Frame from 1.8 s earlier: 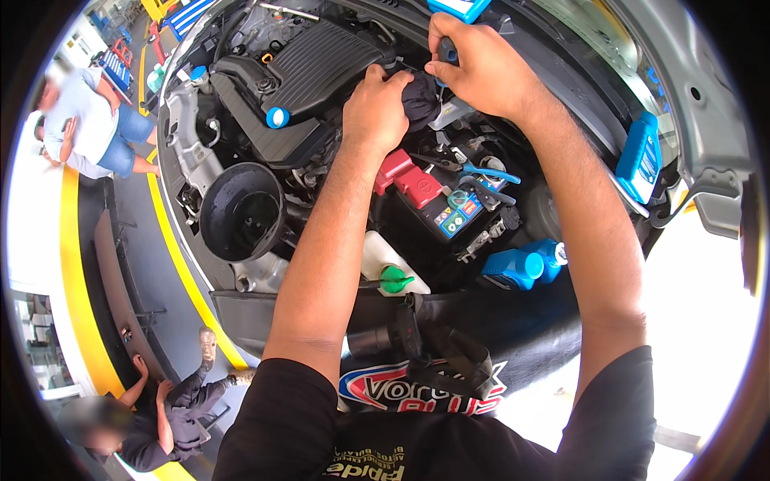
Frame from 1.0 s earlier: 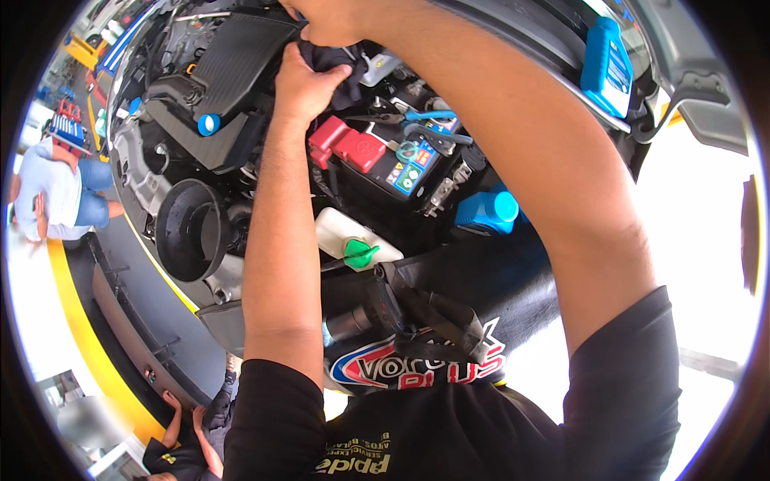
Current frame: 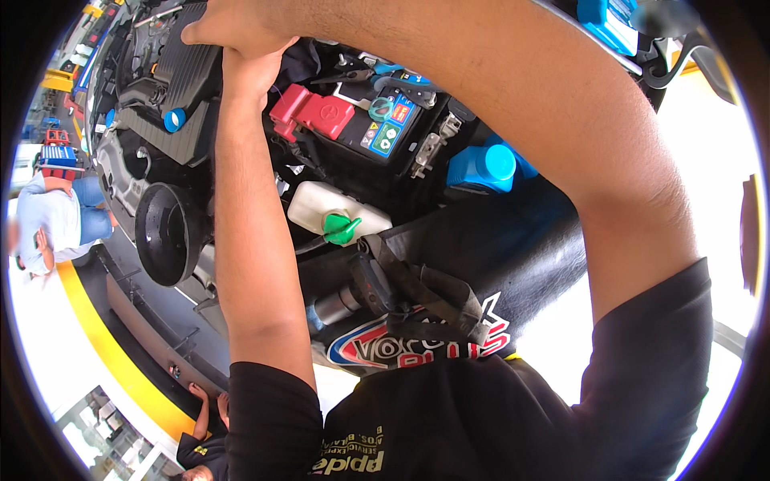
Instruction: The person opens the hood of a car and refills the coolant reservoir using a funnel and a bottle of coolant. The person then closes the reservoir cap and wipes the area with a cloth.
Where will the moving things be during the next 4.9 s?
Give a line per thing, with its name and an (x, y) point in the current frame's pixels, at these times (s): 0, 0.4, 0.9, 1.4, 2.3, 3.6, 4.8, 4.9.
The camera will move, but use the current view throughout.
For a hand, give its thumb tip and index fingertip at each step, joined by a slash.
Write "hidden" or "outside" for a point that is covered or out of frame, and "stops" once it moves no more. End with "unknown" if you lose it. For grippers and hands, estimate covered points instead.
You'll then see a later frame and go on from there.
dark cloth rag: (298, 60) (251, 28) (240, 23) (253, 33) (249, 45) (259, 46) (289, 13) (289, 15)
left hand: (296, 28)/(274, 17) (254, 25)/(239, 18) (228, 38)/(216, 30) (241, 51)/(227, 41) (221, 46)/(204, 43) (268, 26)/(258, 18) (292, 25)/outside (291, 26)/outside
right hand: (244, 40)/(210, 22) outside outside outside outside outside outside outside

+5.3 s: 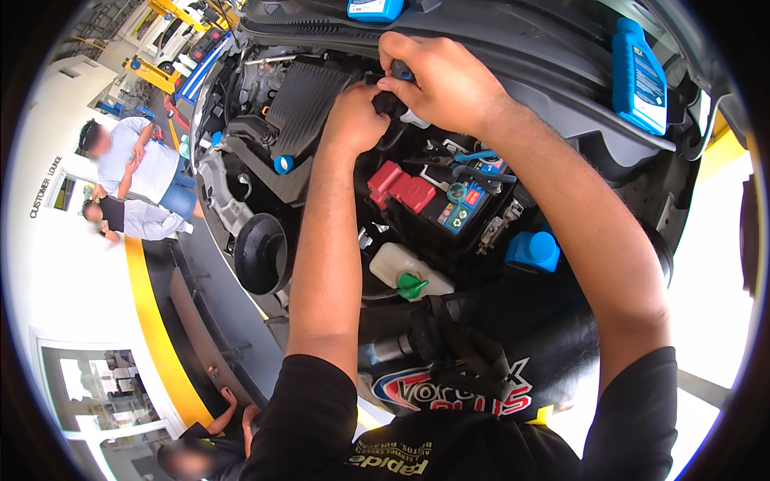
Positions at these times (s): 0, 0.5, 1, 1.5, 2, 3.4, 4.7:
dark cloth rag: (386, 103) (395, 107) (404, 108) (378, 118) (352, 132) (364, 136) (363, 127)
blue and black screwdriver: (401, 71) (392, 71) (555, 103) (580, 107) (556, 101) hidden hidden
left hand: (386, 114)/(380, 89) (392, 120)/(388, 99) (396, 125)/(399, 104) (363, 131)/(384, 109) (367, 120)/(370, 113) (379, 123)/(383, 108) (368, 96)/(384, 98)
right hand: (391, 88)/(392, 65) (385, 90)/(382, 69) (531, 104)/(549, 84) (558, 116)/(584, 95) (549, 128)/(561, 75) (536, 140)/(544, 92) (565, 160)/(566, 110)

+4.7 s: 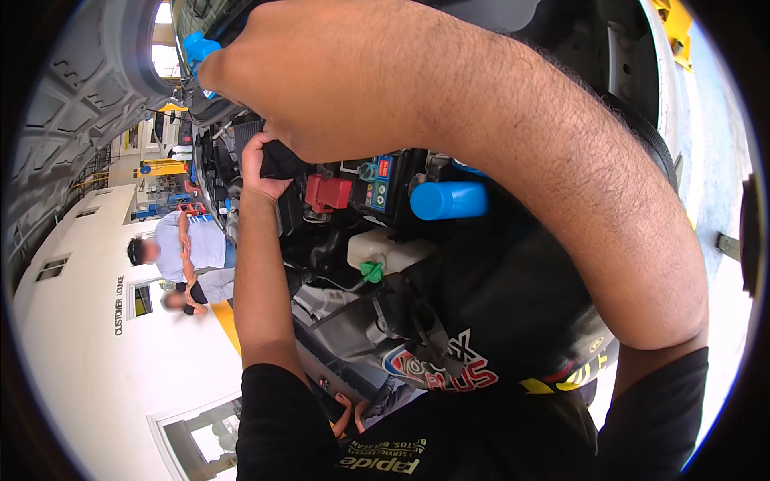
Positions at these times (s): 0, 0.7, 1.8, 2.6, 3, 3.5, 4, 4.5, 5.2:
dark cloth rag: (282, 160) (280, 159) hidden (292, 154) (282, 294) (332, 338) (314, 357) (364, 317) (364, 313)
blue and black screwdriver: hidden hidden hidden outside (277, 28) hidden hidden hidden hidden
left hand: (268, 136)/(284, 125) (267, 138)/(280, 128) (323, 115)/(313, 101) (260, 155)/(265, 155) (269, 298)/(273, 289) (330, 352)/(328, 349) (328, 365)/(319, 362) (373, 321)/(362, 324) (371, 318)/(361, 321)
right hand: (313, 135)/(280, 91) (303, 143)/(274, 100) (355, 115)/(314, 79) (245, 13)/outside (294, 34)/(283, 12) (334, 13)/(324, 5) (414, 286)/(376, 263) (417, 360)/(401, 355) (421, 353)/(413, 339)

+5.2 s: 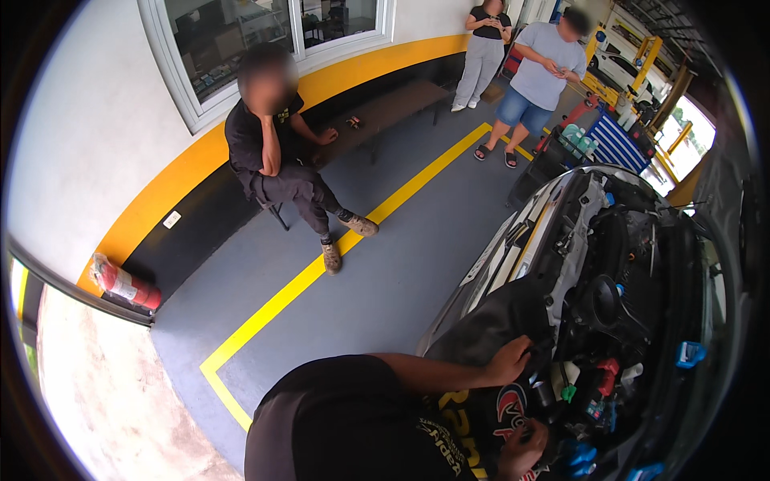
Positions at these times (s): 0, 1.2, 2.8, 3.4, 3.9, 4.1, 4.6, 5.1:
dark cloth rag: (538, 358) (576, 430) (625, 353) (620, 356) (621, 356) (624, 357) (615, 361) (614, 360)
uncapped blue fluid bottle: (584, 453) (584, 453) (574, 472) (598, 467) (641, 460) (658, 436) (648, 418) (644, 396)
left hand: (528, 357)/(530, 348) (560, 441)/(563, 437) (618, 357)/(623, 350) (610, 361)/(616, 353) (613, 364)/(618, 355) (615, 365)/(620, 357) (608, 365)/(614, 358) (606, 367)/(612, 358)
right hand: (523, 424)/(532, 420) (573, 439)/(575, 421) outside (578, 480)/outside (631, 480)/outside (651, 457)/(658, 455) (633, 437)/(641, 440) (627, 414)/(641, 410)

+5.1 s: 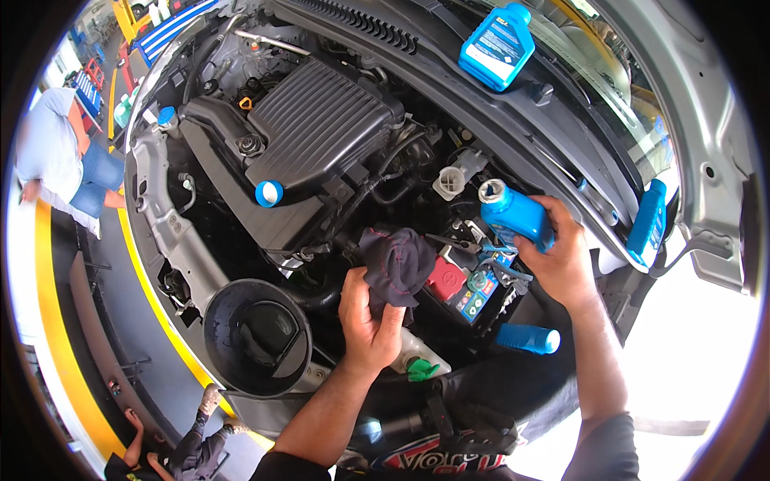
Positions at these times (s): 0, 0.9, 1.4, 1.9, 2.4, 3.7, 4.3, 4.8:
uncapped blue fluid bottle: (516, 218) (491, 199) (491, 198) (490, 196) (490, 194) (485, 190) (483, 188) (493, 210)
right hand: (522, 239)/(534, 201) (506, 224)/(517, 182) (507, 222)/(514, 175) (508, 220)/(514, 172) (508, 219)/(512, 172) (500, 208)/(515, 186) (496, 206)/(514, 183) (501, 218)/(517, 184)

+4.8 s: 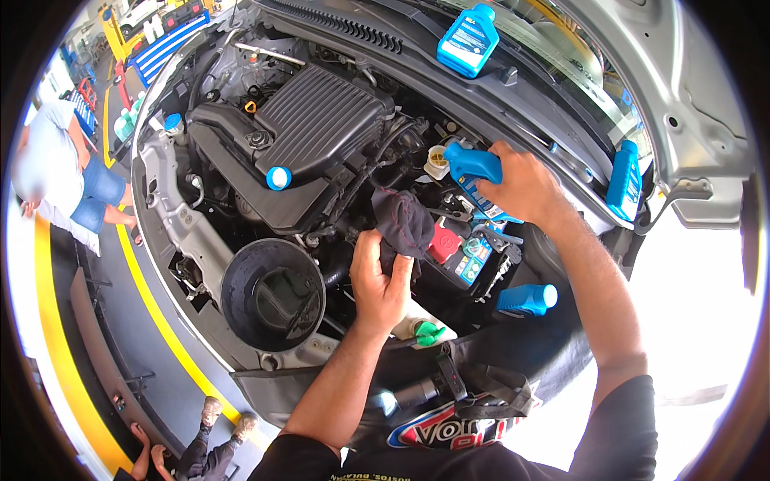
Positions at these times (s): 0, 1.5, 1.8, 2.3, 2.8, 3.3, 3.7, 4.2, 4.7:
dark cloth rag: (402, 222) (366, 224) (370, 221) (365, 224) (380, 226) (380, 228) (379, 227) (405, 221) (411, 222)
uncapped blue fluid bottle: (478, 176) (558, 186) (559, 182) (544, 194) (541, 216) (550, 246) (534, 252) (542, 251) (545, 262)
left hand: (411, 247)/(400, 230) (358, 241)/(348, 219) (361, 244)/(353, 211) (354, 246)/(346, 217) (371, 244)/(364, 223) (369, 246)/(360, 224) (372, 251)/(357, 227) (410, 247)/(393, 229) (416, 245)/(403, 226)
right hand: (486, 185)/(498, 157) (561, 209)/(576, 180) (558, 206)/(577, 178) (550, 215)/(561, 178) (551, 232)/(553, 197) (566, 259)/(555, 222) (556, 266)/(537, 232) (559, 270)/(543, 241) (558, 274)/(540, 247)

